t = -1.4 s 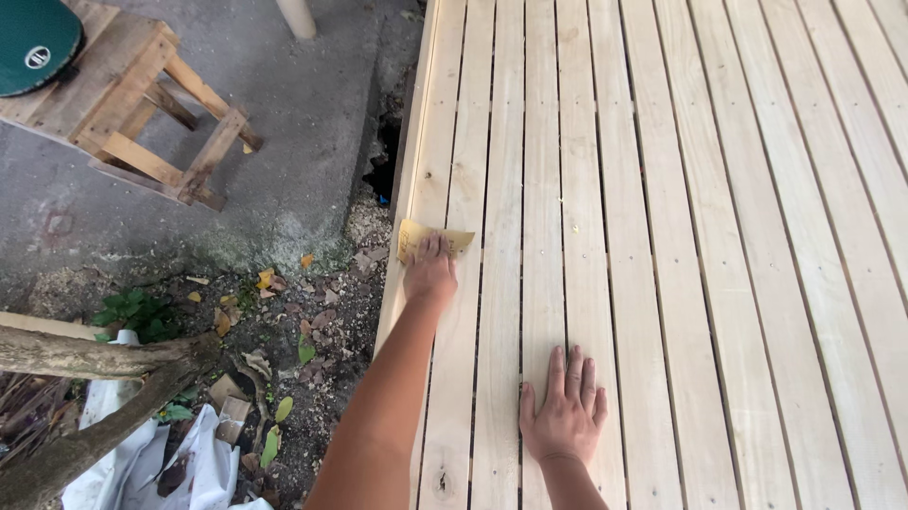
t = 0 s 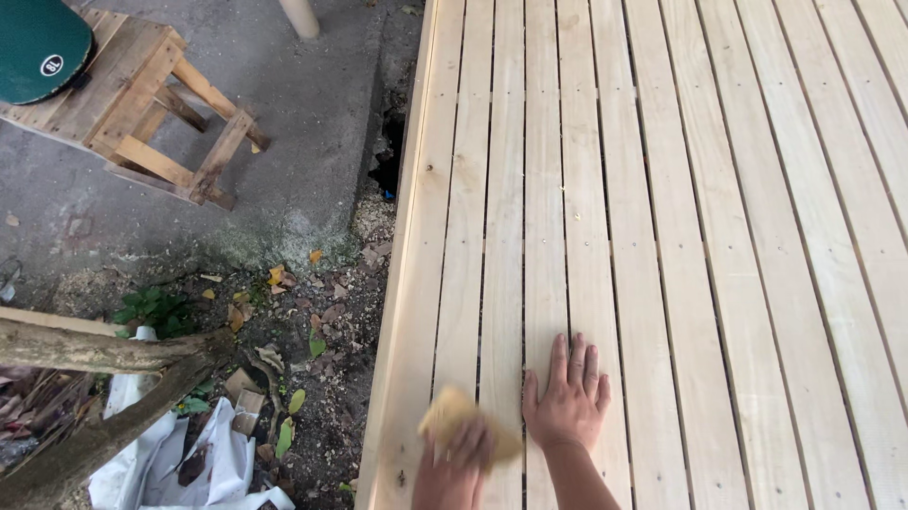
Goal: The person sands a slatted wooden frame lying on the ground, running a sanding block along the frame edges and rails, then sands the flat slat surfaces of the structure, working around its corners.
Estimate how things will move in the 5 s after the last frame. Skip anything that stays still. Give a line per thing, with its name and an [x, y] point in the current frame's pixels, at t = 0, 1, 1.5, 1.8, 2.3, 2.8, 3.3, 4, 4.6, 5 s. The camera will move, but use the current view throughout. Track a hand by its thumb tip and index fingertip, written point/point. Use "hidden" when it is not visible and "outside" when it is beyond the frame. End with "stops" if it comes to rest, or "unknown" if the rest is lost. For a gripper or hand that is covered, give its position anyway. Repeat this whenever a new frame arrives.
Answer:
tan folded sandpaper sheet: [465, 428] [479, 432] [612, 468] [586, 418] [574, 317] [567, 306] [575, 475] [565, 378] [565, 409] [569, 419]
left hand: [486, 455]/[489, 417] [507, 455]/[501, 426] [482, 371]/[473, 355] [486, 347]/[458, 311] [492, 355]/[467, 319] [492, 362]/[471, 324] [490, 369]/[476, 330] [488, 391]/[476, 338] [489, 374]/[473, 325] [487, 368]/[481, 330]
right hand: [532, 374]/[564, 335] [546, 348]/[552, 328] [567, 460]/[547, 428] [532, 417]/[531, 382] [517, 314]/[520, 281] [514, 302]/[515, 271] [528, 479]/[522, 438] [519, 384]/[517, 353] [516, 413]/[511, 381] [518, 429]/[517, 396]

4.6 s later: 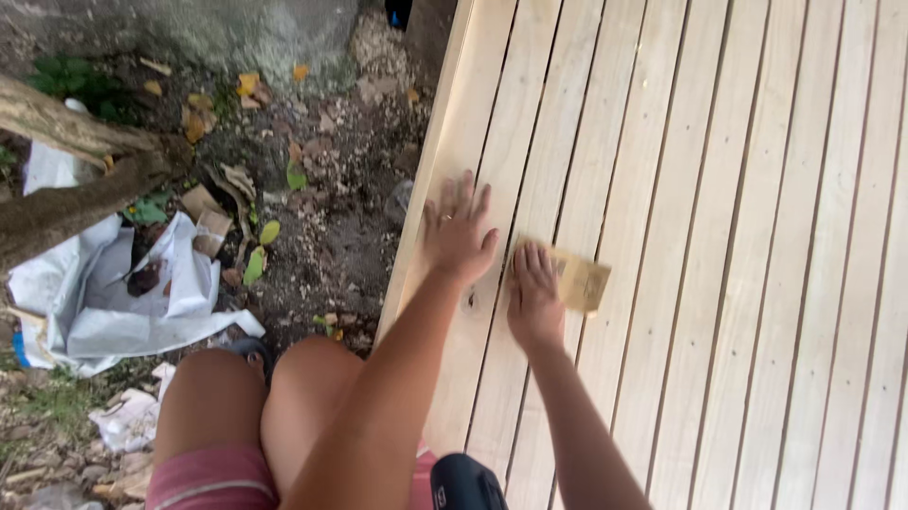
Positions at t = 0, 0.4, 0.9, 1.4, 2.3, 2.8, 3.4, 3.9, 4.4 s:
tan folded sandpaper sheet: [566, 276] [565, 286] [562, 296] [595, 122] [578, 181] [597, 238] [601, 245] [593, 295] [576, 330]
right hand: [517, 274]/[519, 245] [514, 288]/[519, 260] [509, 298]/[512, 266] [542, 110]/[547, 78] [526, 179]/[530, 152] [546, 229]/[552, 205] [544, 239]/[552, 211] [539, 291]/[541, 258] [520, 337]/[524, 301]

